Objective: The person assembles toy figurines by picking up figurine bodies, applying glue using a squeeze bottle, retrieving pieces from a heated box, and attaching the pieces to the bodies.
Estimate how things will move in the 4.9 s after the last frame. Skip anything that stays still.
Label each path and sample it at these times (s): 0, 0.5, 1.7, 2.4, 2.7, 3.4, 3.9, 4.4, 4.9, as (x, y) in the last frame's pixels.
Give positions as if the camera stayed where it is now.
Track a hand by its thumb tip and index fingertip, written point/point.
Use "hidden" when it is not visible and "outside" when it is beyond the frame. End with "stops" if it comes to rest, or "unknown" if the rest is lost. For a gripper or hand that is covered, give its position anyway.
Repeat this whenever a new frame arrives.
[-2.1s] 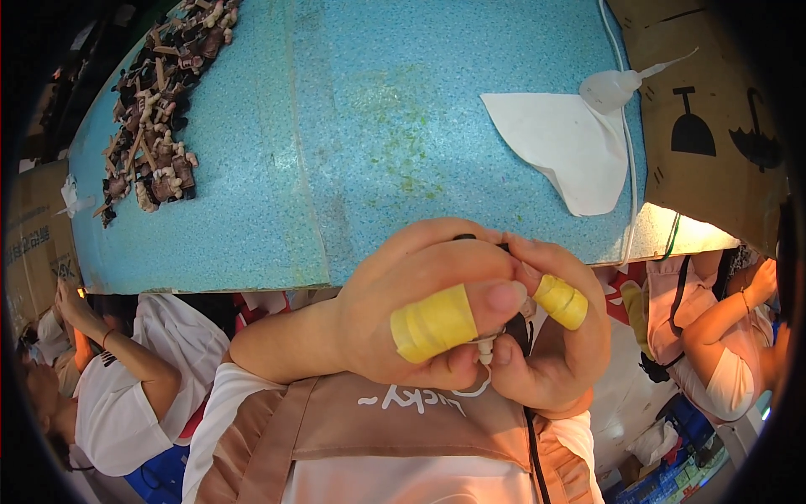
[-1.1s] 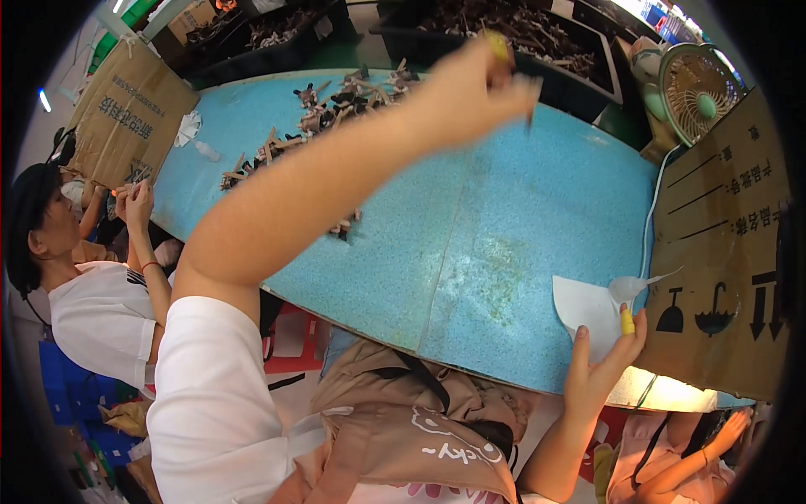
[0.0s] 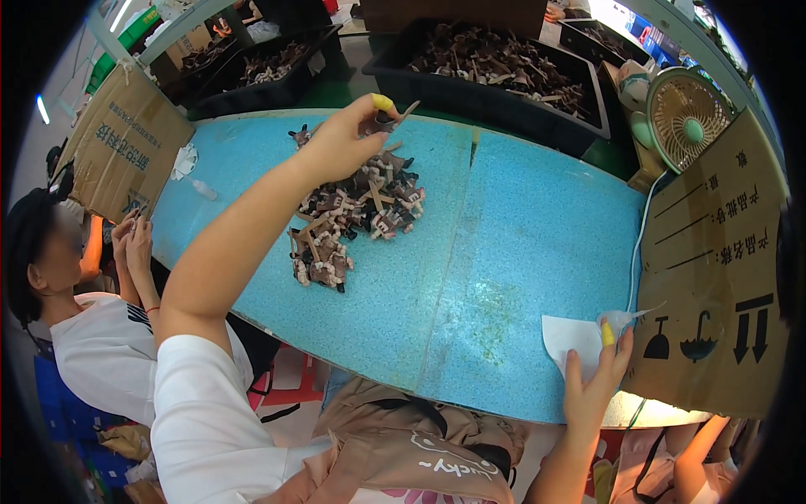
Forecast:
brown toy figurine with sword: (377, 125) (511, 357) (529, 399) (529, 399) (529, 399) (529, 399) (518, 401) (519, 391) (520, 393)
white glue squeeze bottle: (615, 323) (605, 368) (543, 483) (536, 479) (536, 478) (542, 477) (545, 481) stops
left hand: (389, 145)/(396, 124) (502, 376)/(515, 332) (513, 414)/(541, 386) (513, 412)/(538, 384) (513, 411)/(539, 383) (514, 410)/(538, 384) (507, 414)/(531, 389) (513, 406)/(533, 377) (510, 410)/(533, 380)
right hand: (578, 355)/(609, 325) (580, 384)/(606, 363) outside/(551, 495) (516, 501)/(542, 493) (515, 503)/(541, 493) (521, 503)/(547, 491) outside/(551, 493) outside/(554, 494) (526, 501)/(553, 494)

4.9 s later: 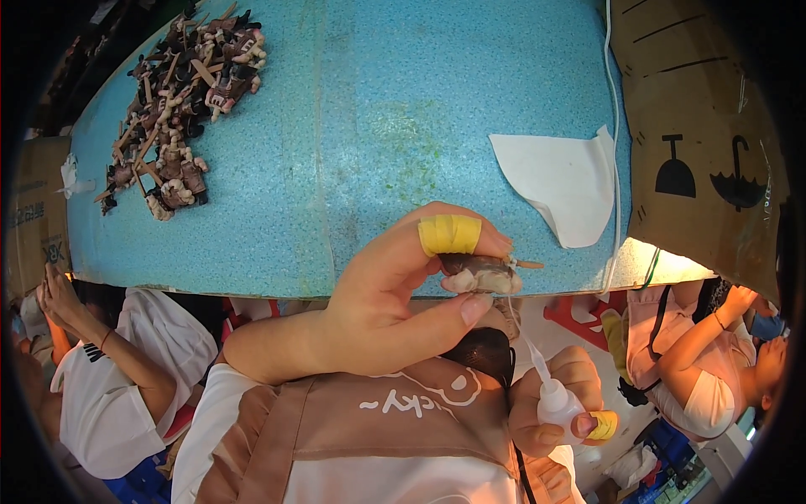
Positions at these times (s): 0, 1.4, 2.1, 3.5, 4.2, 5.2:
brown toy figurine with sword: (481, 273) (479, 265) (435, 250) (486, 271) (506, 302) (511, 308)
white glue squeeze bottle: (559, 408) (559, 403) (617, 166) (586, 104) stops
left hand: (470, 308)/(496, 249) (476, 303)/(501, 241) (439, 283)/(451, 225) (486, 299)/(499, 244) (492, 326)/(515, 279) (490, 326)/(522, 283)
right hand: (530, 436)/(567, 420) (534, 431)/(562, 414) (609, 177)/(614, 150) (699, 261)/(706, 251) (499, 330)/(553, 314) (522, 323)/(565, 336)

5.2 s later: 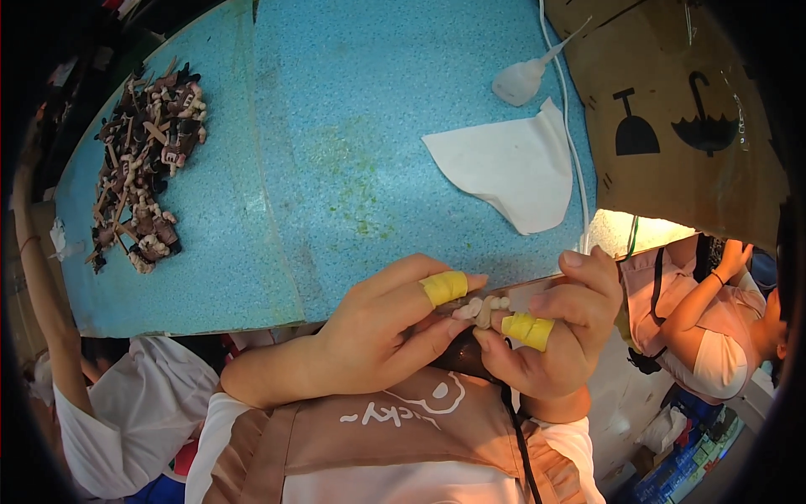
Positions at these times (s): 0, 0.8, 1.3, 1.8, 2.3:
brown toy figurine with sword: (466, 307) (453, 329) (447, 322) (465, 308) (457, 323)
small beige figurine piece: (495, 310) hidden hidden (470, 277) (462, 296)
left hand: (451, 328)/(474, 281) (441, 347)/(468, 309) (439, 333)/(463, 292) (457, 362)/(465, 253) (458, 383)/(462, 278)
right hand: (481, 321)/(526, 328) (467, 340)/(491, 319) (463, 330)/(482, 306) (447, 361)/(482, 269) (442, 372)/(483, 282)

